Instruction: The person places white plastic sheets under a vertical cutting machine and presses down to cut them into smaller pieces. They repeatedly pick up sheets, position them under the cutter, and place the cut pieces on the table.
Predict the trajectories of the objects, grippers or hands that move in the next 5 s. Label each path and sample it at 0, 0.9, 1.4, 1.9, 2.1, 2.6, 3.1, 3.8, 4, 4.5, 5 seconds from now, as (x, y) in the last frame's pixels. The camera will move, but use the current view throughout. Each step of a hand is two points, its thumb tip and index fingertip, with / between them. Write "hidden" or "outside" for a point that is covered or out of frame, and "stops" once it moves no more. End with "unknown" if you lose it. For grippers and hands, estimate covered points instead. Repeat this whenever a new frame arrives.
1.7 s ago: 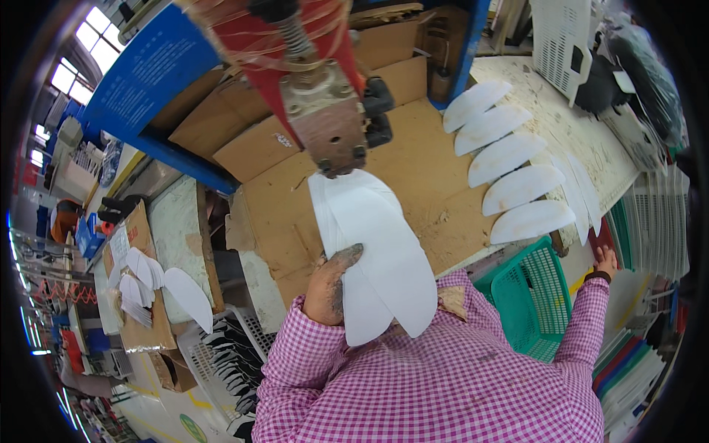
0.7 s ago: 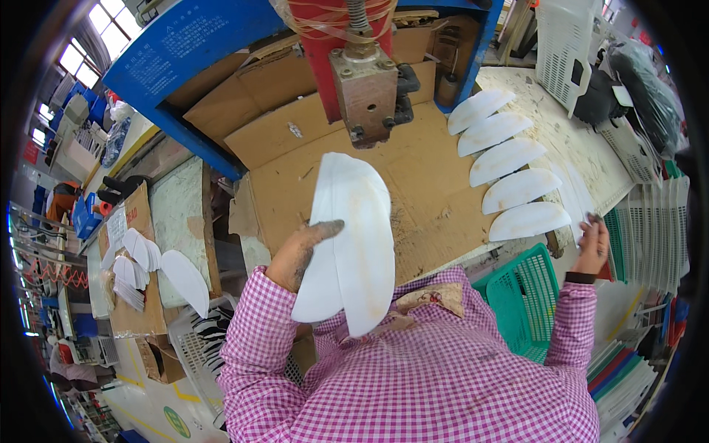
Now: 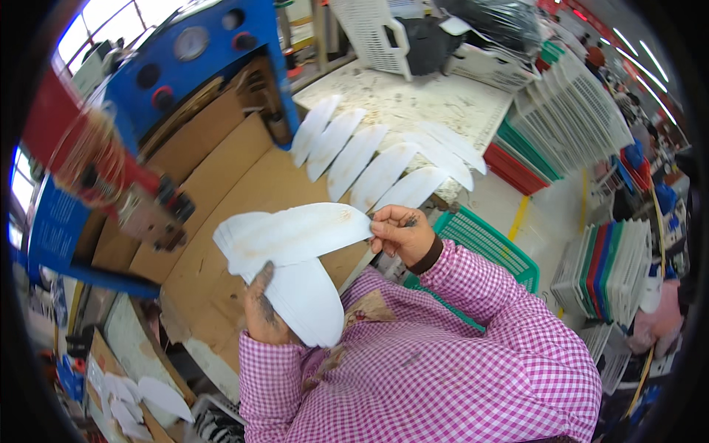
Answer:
stack of white curved sheets: (288, 284) (254, 290) (253, 300) (209, 256) (202, 262) (233, 293) (244, 280) (253, 270) (256, 268) (261, 291) (236, 271)
white half-oval sheet: (305, 233) (468, 135) stops
white half-oval sheet: hidden hidden (262, 299) (233, 260) (224, 262) (245, 289) (256, 264) (483, 115) (480, 121) stops
white half-oval sheet: hidden hidden hidden hidden hidden hidden hidden (250, 273) (253, 273) (267, 293) (254, 272)
left hand: (270, 264)/(273, 243) (232, 286)/(246, 265) (233, 297)/(244, 286) (175, 243)/(190, 225) (174, 247)/(190, 233) (209, 284)/(225, 269) (222, 268)/(237, 248) (229, 262)/(241, 252) (233, 260)/(244, 249) (242, 287)/(253, 277) (205, 262)/(221, 249)
right hand: (375, 224)/(372, 221) (495, 160)/(495, 161) (530, 175)/(529, 178) (523, 168)/(521, 169) (514, 163)/(515, 164) (420, 211)/(419, 200) (310, 286)/(314, 285) (511, 140)/(507, 139) (506, 144)/(501, 146) (528, 157)/(517, 162) (524, 184)/(520, 190)

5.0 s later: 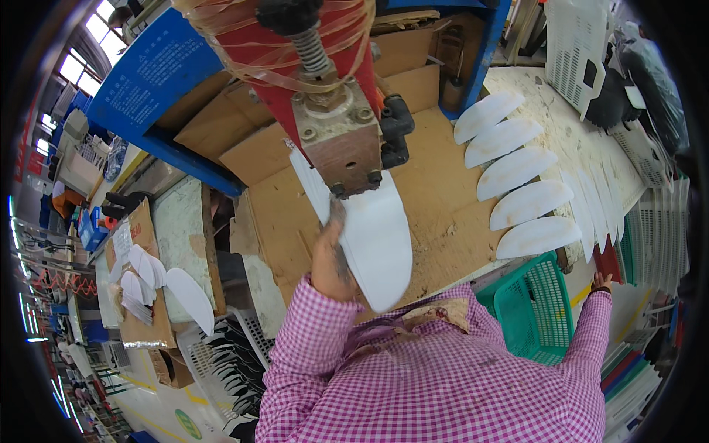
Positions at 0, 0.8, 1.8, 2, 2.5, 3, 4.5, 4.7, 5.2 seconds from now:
stack of white curved sheets: (366, 227) (345, 271) (388, 242) (379, 238) (371, 233) (375, 265) (352, 244) (351, 232) (378, 242)
white half-oval sheet: (373, 230) (355, 266) (636, 194) (658, 208) (633, 196) (627, 204) stops
white half-oval sheet: hidden hidden (372, 235) (363, 234) (347, 232) (372, 263) (359, 240) (358, 228) (411, 196)
left hand: (337, 203)/(355, 193) (324, 257)/(348, 246) (356, 227)/(387, 209) (351, 222)/(374, 205) (344, 222)/(367, 198) (342, 248)/(380, 231) (320, 233)/(361, 214) (317, 226)/(355, 201) (341, 216)/(370, 194)
right hand: (612, 274)/(605, 276) (621, 257)/(622, 255) (593, 230)/(593, 224) (637, 231)/(635, 227) (627, 224)/(624, 223) (635, 249)/(632, 251) (433, 313)/(431, 288) (402, 297)/(410, 282) (463, 253)/(464, 253)

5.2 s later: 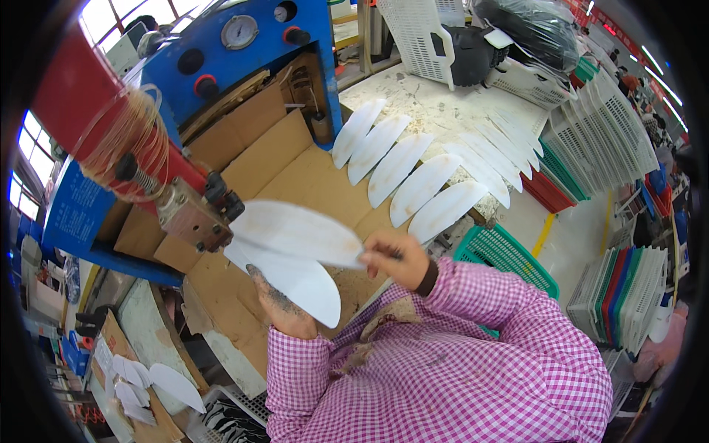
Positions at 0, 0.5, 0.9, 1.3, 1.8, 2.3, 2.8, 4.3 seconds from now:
stack of white curved sheets: (290, 279) (281, 274) (271, 294) (286, 299) (237, 252) (279, 311) (262, 277) (275, 295)
white half-oval sheet: (297, 231) (404, 89) (408, 105) (397, 101) stops
white half-oval sheet: (292, 280) (281, 277) (272, 296) (295, 299) (257, 258) (289, 308) (268, 268) (417, 94)
left hand: (251, 269)/(269, 243) (250, 266)/(268, 247) (231, 290)/(256, 266) (249, 297)/(293, 273) (187, 227)/(215, 202) (245, 305)/(279, 288) (230, 283)/(252, 252) (230, 293)/(247, 269)
right hand: (362, 258)/(364, 258) (430, 97)/(429, 99) (435, 115)/(444, 116) (445, 116)/(446, 111) (420, 127)/(415, 114) (403, 235)/(393, 215) (329, 308)/(332, 294) (441, 94)/(457, 103)

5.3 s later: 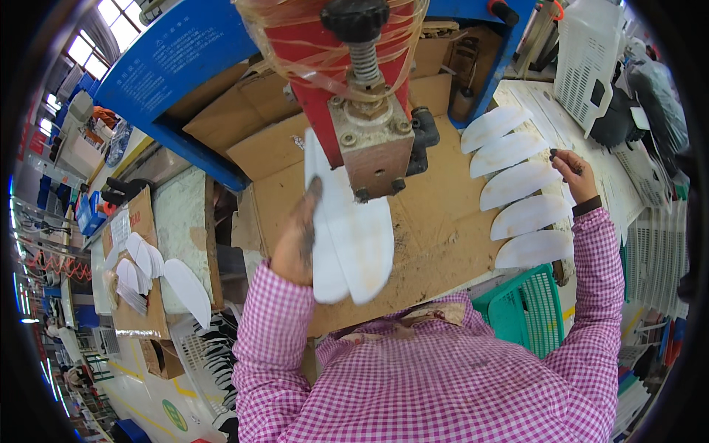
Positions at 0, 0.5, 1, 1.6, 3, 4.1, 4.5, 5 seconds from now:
stack of white curved sheets: (341, 227) (358, 257) (386, 252) (398, 228) (387, 262) (353, 254) (347, 257) (346, 241)
white half-oval sheet: (366, 233) (371, 250) (398, 215) (592, 160) (572, 129) stops
white half-oval sheet: hidden hidden hidden (397, 229) (389, 261) (363, 255) (355, 249) (353, 221)
left hand: (314, 181)/(341, 181) (325, 230)/(358, 224) (348, 218)/(377, 197) (370, 206)/(393, 195) (355, 248)/(384, 241) (322, 226)/(353, 231) (311, 240)/(349, 226) (316, 223)/(348, 204)
right hand: (555, 160)/(551, 153) (460, 284)/(456, 266) (445, 265)/(443, 258) (604, 198)/(602, 195) (594, 181)/(587, 179) (511, 237)/(504, 235) (433, 309)/(429, 287) (401, 282)/(406, 272)

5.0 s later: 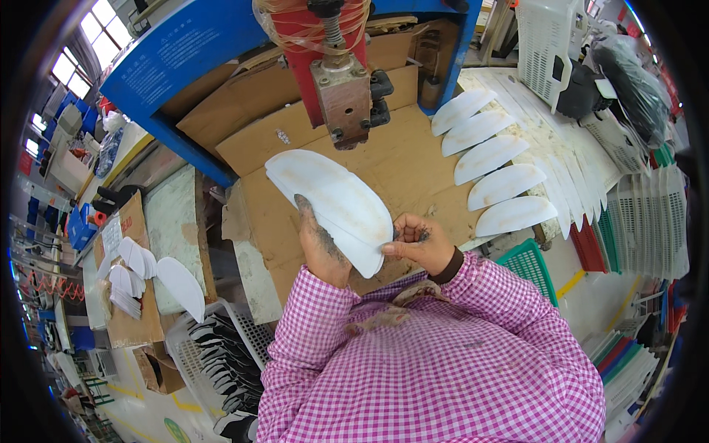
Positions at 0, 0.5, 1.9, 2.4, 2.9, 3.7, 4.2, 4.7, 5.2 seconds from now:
stack of white curved sheets: (330, 214) (319, 223) (337, 241) (340, 240) (355, 236) (321, 168) (351, 243) (335, 176) (312, 198)
white half-oval sheet: (336, 197) (419, 99) (423, 78) (420, 78) (426, 72) stops
white half-oval sheet: hidden (320, 221) (342, 241) (346, 240) (360, 234) (330, 173) (355, 243) (342, 176) (314, 189)
left hand: (301, 198)/(330, 180) (288, 211)/(320, 198) (297, 227)/(349, 216) (303, 225)/(352, 219) (314, 220)/(365, 212) (275, 134)/(307, 121) (315, 222)/(362, 217) (292, 155)/(333, 138) (277, 193)/(303, 168)
right hand: (385, 248)/(389, 239) (466, 75)/(462, 75) (438, 40)/(433, 35) (440, 51)/(440, 45) (464, 85)/(460, 64) (461, 162)/(458, 140) (455, 240)/(449, 218) (423, 268)/(420, 235) (375, 233)/(383, 227)

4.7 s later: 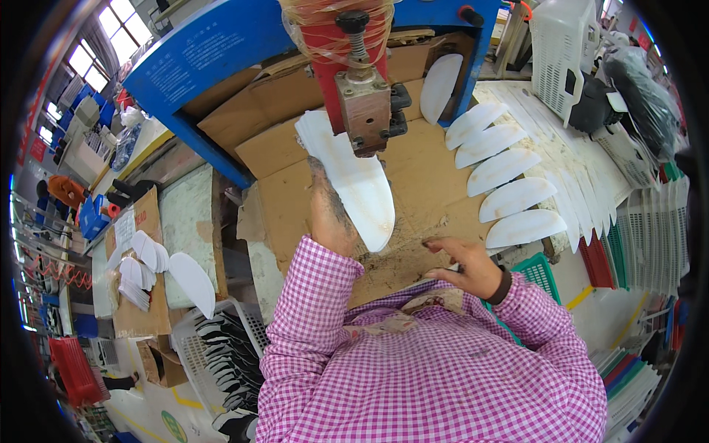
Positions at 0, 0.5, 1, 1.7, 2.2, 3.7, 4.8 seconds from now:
stack of white curved sheets: (352, 183) (329, 202) (318, 226) (346, 244) (342, 255) (341, 171) (329, 237)
white half-oval sheet: (359, 183) (332, 194) (419, 105) (415, 85) stops
white half-oval sheet: hidden hidden (318, 226) (349, 244) (346, 255) (349, 177) (354, 191)
left hand: (312, 160)/(351, 146) (294, 196)/(321, 174) (286, 216)/(307, 199) (321, 226)/(337, 221) (318, 235)/(336, 231) (305, 132)/(326, 123) (287, 226)/(309, 203)
right hand: (433, 276)/(432, 244) (388, 239)/(396, 234) (455, 93)/(455, 92) (415, 58)/(410, 55) (417, 61)/(415, 57) (484, 143)/(482, 130) (428, 203)/(429, 197)

